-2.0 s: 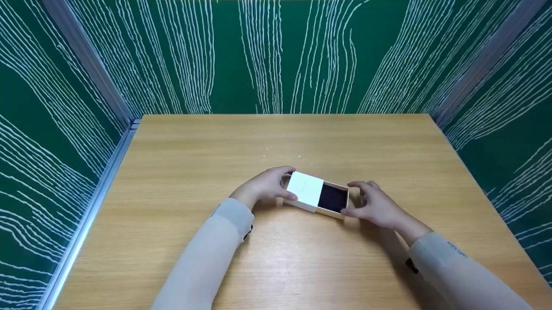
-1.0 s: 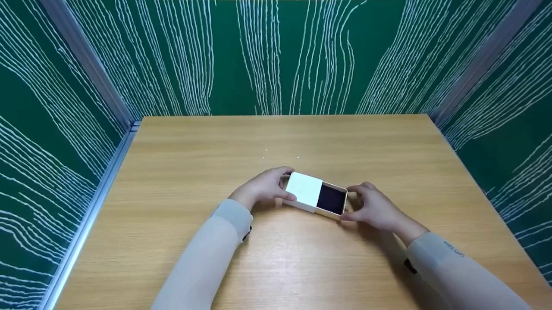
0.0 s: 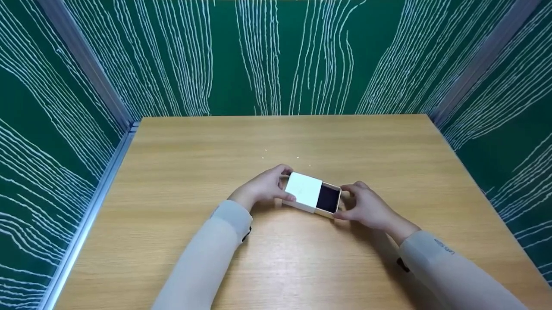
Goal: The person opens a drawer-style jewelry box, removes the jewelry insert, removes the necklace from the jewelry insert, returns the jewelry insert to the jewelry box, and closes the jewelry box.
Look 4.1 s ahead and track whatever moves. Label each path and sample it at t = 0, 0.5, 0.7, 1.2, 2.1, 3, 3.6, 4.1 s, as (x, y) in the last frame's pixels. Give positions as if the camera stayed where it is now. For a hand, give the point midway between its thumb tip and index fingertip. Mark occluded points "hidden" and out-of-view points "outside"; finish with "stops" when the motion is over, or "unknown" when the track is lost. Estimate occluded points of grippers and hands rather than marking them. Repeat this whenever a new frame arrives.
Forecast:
right hand: (347, 200) (342, 198) (341, 197) (337, 196) (330, 194) (328, 194) (330, 197) (330, 198)

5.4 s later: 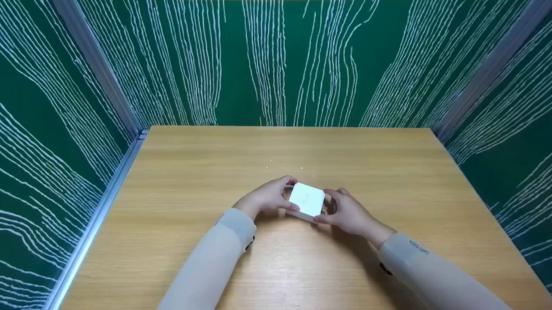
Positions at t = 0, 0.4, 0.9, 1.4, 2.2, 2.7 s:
white drawer-style jewelry box: (306, 201) (314, 206) (329, 216) (334, 229) (334, 233) (331, 235)
left hand: (310, 194) (319, 197) (333, 208) (339, 221) (339, 224) (335, 226)
right hand: (328, 203) (336, 207) (351, 219) (357, 233) (357, 238) (353, 241)

